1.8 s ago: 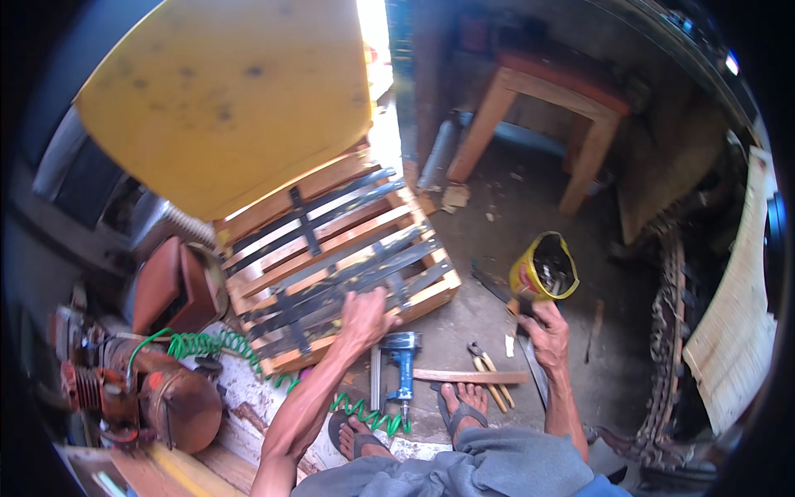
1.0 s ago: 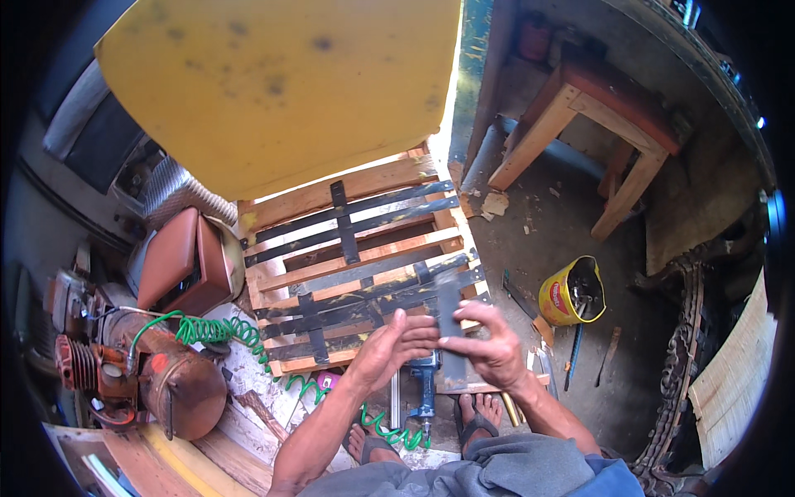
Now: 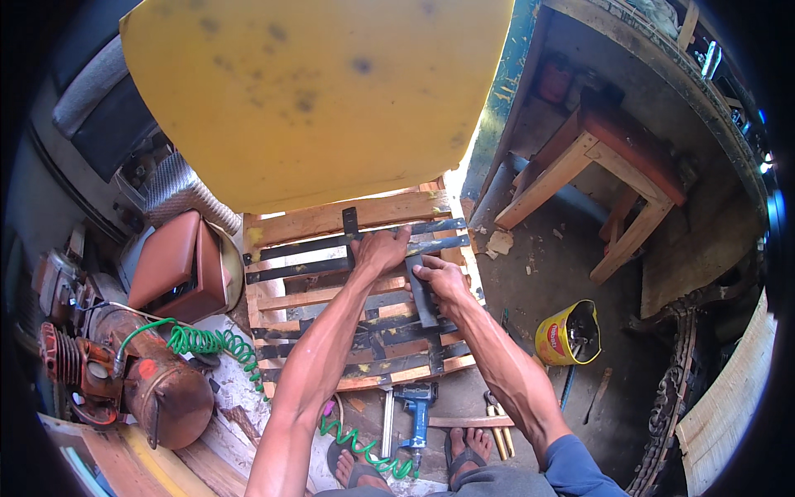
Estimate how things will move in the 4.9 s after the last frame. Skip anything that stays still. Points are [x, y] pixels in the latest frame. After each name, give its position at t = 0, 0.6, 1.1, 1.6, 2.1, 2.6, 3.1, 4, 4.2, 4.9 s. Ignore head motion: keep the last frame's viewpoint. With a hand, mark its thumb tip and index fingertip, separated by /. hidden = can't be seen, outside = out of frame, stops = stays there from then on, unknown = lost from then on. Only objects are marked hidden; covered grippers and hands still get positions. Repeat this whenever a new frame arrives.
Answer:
short black rubber strap: [421, 292] [424, 271] [415, 256] [415, 249] [417, 245] [416, 245] [416, 241] [439, 253] [405, 245] [392, 229]
left hand: [414, 229]/[399, 246] [414, 229]/[405, 238] [409, 221]/[405, 210] [428, 297]/[419, 269] [429, 290]/[423, 272] [428, 290]/[421, 271] [409, 272]/[429, 264] [453, 224]/[447, 223] [417, 220]/[407, 213] [391, 208]/[402, 215]
right hand: [419, 268]/[421, 259] [428, 289]/[440, 268] [441, 433]/[437, 424] [407, 438]/[412, 428] [388, 425]/[404, 416] [383, 424]/[400, 412] [393, 429]/[397, 416] [414, 427]/[412, 419] [438, 418]/[437, 411] [487, 417]/[501, 413]

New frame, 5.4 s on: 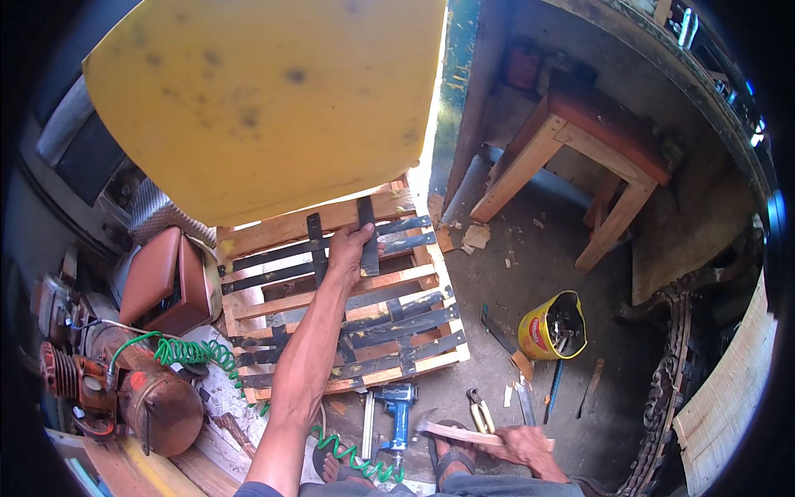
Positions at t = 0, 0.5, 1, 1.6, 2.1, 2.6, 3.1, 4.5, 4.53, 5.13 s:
short black rubber strap: [369, 236] [386, 238] [380, 241] [390, 242] [388, 239] [381, 242] [386, 240] [372, 243] [374, 245] [379, 240]
claw hammer with wooden handle: [472, 436] [485, 273] [396, 232] [398, 236] [403, 234] [488, 272] [501, 337] stops
left hand: [373, 223]/[372, 226] [387, 226]/[371, 225] [384, 231]/[368, 229] [385, 231]/[372, 229] [388, 231]/[373, 228] [360, 250]/[352, 243] [372, 249]/[373, 249] [365, 265]/[367, 255] [366, 267]/[368, 258] [383, 304]/[384, 272]
right hand: [486, 452]/[499, 438] [482, 322]/[493, 297] [418, 265]/[426, 247] [415, 265]/[425, 254] [412, 263]/[426, 258] [484, 308]/[497, 303] [398, 265]/[406, 263] [378, 269]/[386, 279] [380, 269]/[389, 280] [386, 269]/[406, 276]

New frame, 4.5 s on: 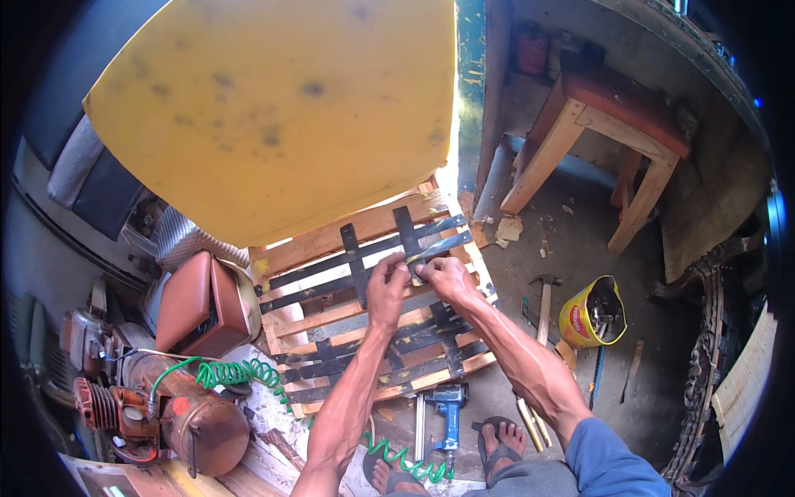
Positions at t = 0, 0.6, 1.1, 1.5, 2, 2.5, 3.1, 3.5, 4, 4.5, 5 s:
blue pneumatic staple gun: [447, 414] [447, 414] [447, 414] [447, 414] [447, 414] [459, 407] [509, 388] [461, 279] [446, 271] [496, 394] [478, 420]
left hand: [402, 267]/[403, 257] [423, 302]/[421, 270] [419, 300]/[419, 272] [423, 296]/[422, 271] [426, 297]/[425, 272] [421, 294]/[428, 271] [428, 293]/[433, 273] [431, 294]/[433, 274] [417, 294]/[416, 273] [420, 285]/[415, 266] [444, 279]/[434, 259]
right hand: [417, 267]/[426, 277] [423, 267]/[442, 271] [535, 374]/[542, 374] [482, 427]/[482, 417] [412, 421]/[434, 404] [462, 424]/[478, 410] [510, 399]/[509, 397] [469, 291]/[471, 289] [451, 289]/[463, 296] [497, 400]/[486, 387] [474, 427]/[464, 422]

